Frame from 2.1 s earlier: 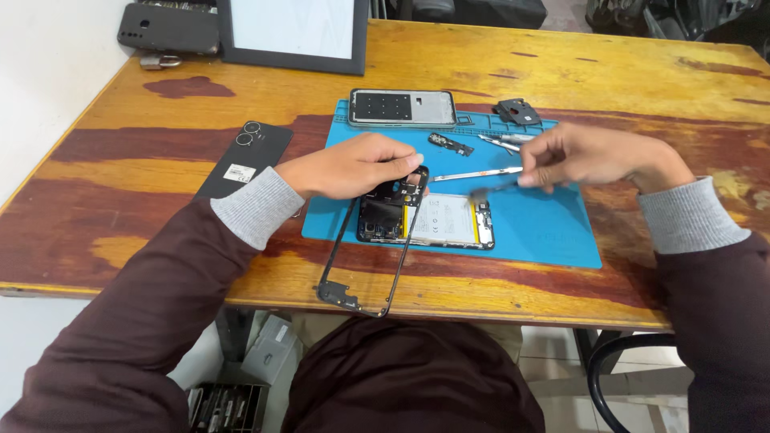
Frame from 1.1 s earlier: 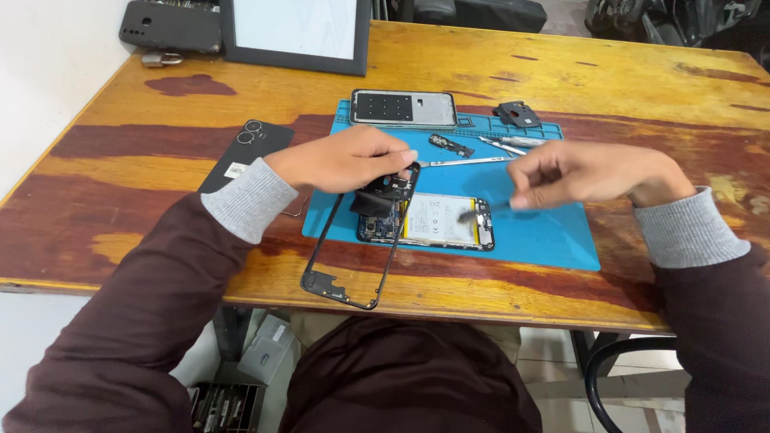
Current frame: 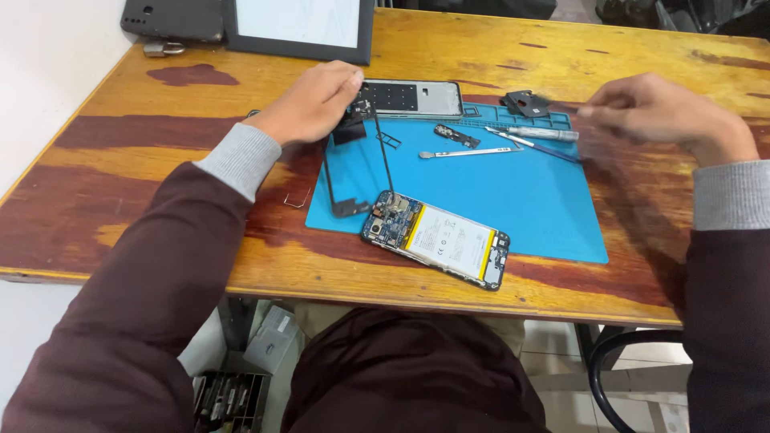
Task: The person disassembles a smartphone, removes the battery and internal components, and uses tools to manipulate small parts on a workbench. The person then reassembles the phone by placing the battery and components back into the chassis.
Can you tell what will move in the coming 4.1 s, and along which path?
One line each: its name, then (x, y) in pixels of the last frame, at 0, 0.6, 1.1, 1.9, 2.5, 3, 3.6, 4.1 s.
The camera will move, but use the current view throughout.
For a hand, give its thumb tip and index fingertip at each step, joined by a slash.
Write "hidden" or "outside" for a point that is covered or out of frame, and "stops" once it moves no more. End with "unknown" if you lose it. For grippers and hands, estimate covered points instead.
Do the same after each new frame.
black plastic phone midframe: (356, 154) (357, 143) (344, 147) (328, 158) (322, 152) stops
opened smartphone with exposed battery: (434, 239) (434, 239) (434, 239) (432, 222) (459, 183) stops
small black cleaning brush: (614, 115) (556, 107) (521, 153) (465, 190) (488, 146) (521, 156) (520, 159) (472, 171)
left hand: (359, 77)/(345, 92) (346, 75)/(329, 100) (342, 75)/(326, 95) (382, 120)/(374, 111) (403, 214)/(410, 159) (404, 221)/(414, 154) (410, 216)/(420, 159) (407, 223)/(417, 166)
right hand: (587, 116)/(593, 119) (543, 103)/(546, 112) (486, 186)/(499, 162) (470, 257)/(463, 189) (485, 200)/(496, 155) (532, 163)/(526, 157) (530, 165)/(527, 160) (486, 180)/(479, 172)

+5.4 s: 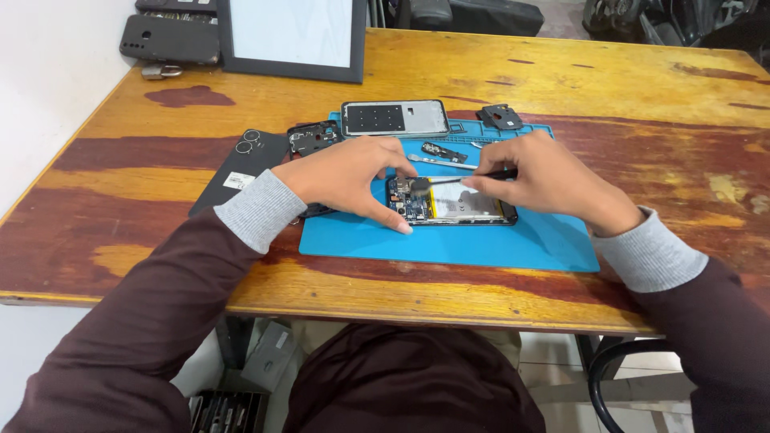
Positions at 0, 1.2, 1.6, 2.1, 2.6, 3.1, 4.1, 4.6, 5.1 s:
small black cleaning brush: (469, 179) (458, 195) (459, 197) (459, 194) (457, 202) (475, 185) (468, 176) (456, 185) (460, 177)
left hand: (401, 237)/(409, 176) (393, 234)/(391, 200) (394, 227)/(387, 201) (393, 235)/(390, 209) (388, 241)/(392, 206) (388, 242)/(387, 208) (391, 228)/(393, 210) (386, 237)/(392, 209) (378, 229)/(359, 200)
right hand: (470, 189)/(484, 184) (462, 200)/(473, 204) (462, 204)/(475, 206) (468, 200)/(470, 192) (465, 207)/(465, 201) (482, 189)/(478, 182) (467, 184)/(479, 180) (455, 198)/(467, 197) (462, 185)/(471, 185)

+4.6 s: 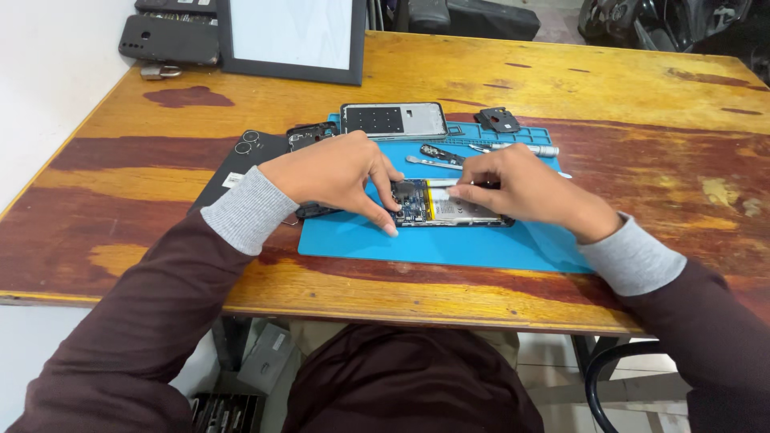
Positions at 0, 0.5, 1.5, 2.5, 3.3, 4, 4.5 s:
small black cleaning brush: (457, 185) (460, 178) (437, 197) (463, 178) (469, 182) (494, 192) (554, 184)
left hand: (388, 236)/(393, 209) (379, 229)/(360, 200) (337, 227)/(336, 118) (341, 223)/(339, 128) (342, 225)/(341, 128) (342, 230)/(340, 122) (342, 236)/(345, 126)
right hand: (455, 198)/(468, 197) (463, 185)/(472, 185) (451, 205)/(433, 193) (478, 188)/(464, 176) (478, 190)/(466, 183) (503, 199)/(487, 188) (556, 190)/(551, 184)

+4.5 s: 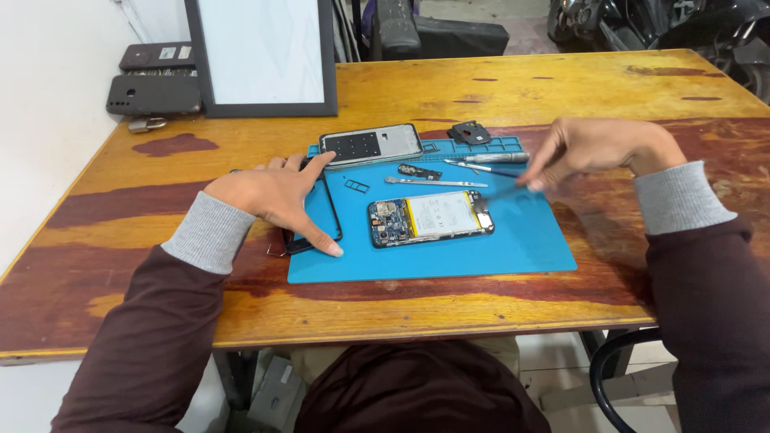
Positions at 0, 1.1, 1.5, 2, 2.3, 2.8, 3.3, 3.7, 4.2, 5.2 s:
black plastic phone midframe: (309, 207) (319, 221) (367, 206) (414, 164) (440, 171) (432, 208) (431, 211) (433, 216) (432, 212) (432, 205)
small black cleaning brush: (525, 186) (526, 197) (487, 176) (473, 173) (457, 171) stops
left hand: (331, 260)/(323, 155) (344, 212)/(330, 172) (332, 146)/(340, 146) (379, 161)/(352, 146) (380, 211)/(382, 146) (374, 248)/(383, 181) (373, 247)/(375, 191) (378, 255)/(385, 196) (377, 249)/(380, 191) (381, 251)/(386, 181)
right hand: (531, 192)/(527, 186) (537, 199)/(529, 197) (497, 170)/(494, 155) (470, 196)/(425, 169) (482, 210)/(446, 136) (477, 241)/(428, 159) (476, 249)/(428, 165) (478, 258)/(441, 184) (475, 247)/(440, 180) (472, 239)/(464, 170)

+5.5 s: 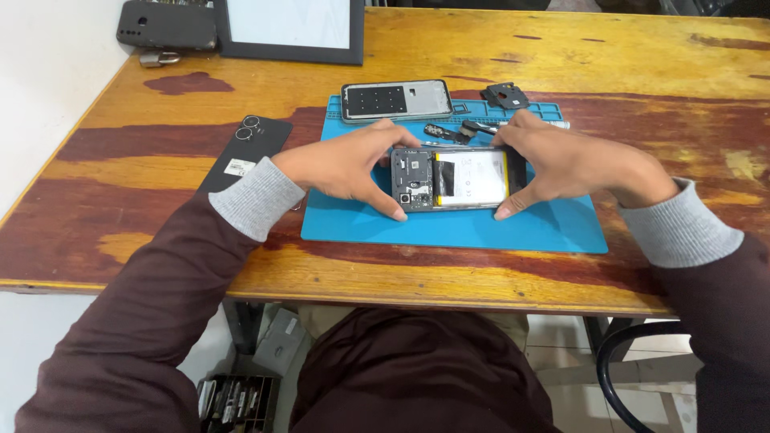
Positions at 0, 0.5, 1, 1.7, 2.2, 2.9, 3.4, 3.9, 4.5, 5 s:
black plastic phone midframe: (458, 178) (447, 117) (446, 94) (434, 74) (421, 90) (488, 106) (474, 131) stops
opened smartphone with exposed battery: (458, 179) (446, 117) (447, 93) (432, 75) (419, 93) (445, 170) (451, 189) stops
left hand: (399, 221)/(416, 150) (398, 120)/(403, 94) (382, 91)/(392, 66) (358, 53)/(374, 24) (404, 115)/(373, 47) (430, 151)/(442, 128) (440, 172)/(455, 144) (442, 176)/(456, 144) stops
right hand: (498, 223)/(499, 143) (494, 129)/(495, 105) (509, 103)/(503, 71) (495, 113)/(489, 78) (483, 117)/(471, 92) (510, 124)/(552, 115) (507, 144)/(515, 99) (502, 157)/(491, 149) (498, 127)/(490, 123) (498, 126)/(488, 124)

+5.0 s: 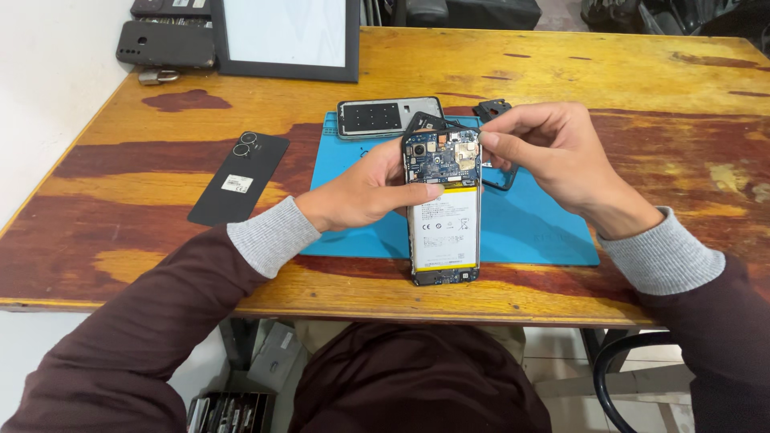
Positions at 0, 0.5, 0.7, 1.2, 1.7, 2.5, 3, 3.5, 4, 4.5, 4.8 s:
black plastic phone midframe: (464, 148) (464, 148) (464, 148) (478, 107) (396, 152) (400, 151) (391, 126) (423, 131) (428, 142) (433, 169) (419, 177)
opened smartphone with exposed battery: (443, 207) (442, 207) (432, 201) (413, 196) (387, 156) (395, 156) (390, 129) (424, 130) (430, 141) (434, 169) (420, 176)
left hand: (435, 193)/(449, 160) (434, 192)/(447, 165) (430, 178)/(440, 154) (383, 120)/(431, 101) (321, 88)/(378, 105) (361, 97)/(401, 110) (321, 80)/(359, 66) (350, 82)/(384, 102) (365, 98)/(388, 135) (404, 124)/(413, 148) (406, 134)/(403, 152)
right hand: (489, 141)/(480, 138) (489, 141)/(479, 138) (487, 156)/(491, 140) (496, 140)/(518, 113) (421, 209)/(439, 142) (411, 216)/(417, 146) (444, 152)/(437, 188) (491, 115)/(471, 145) (498, 109)/(477, 146) (488, 120)/(466, 146) (471, 139)/(460, 163)

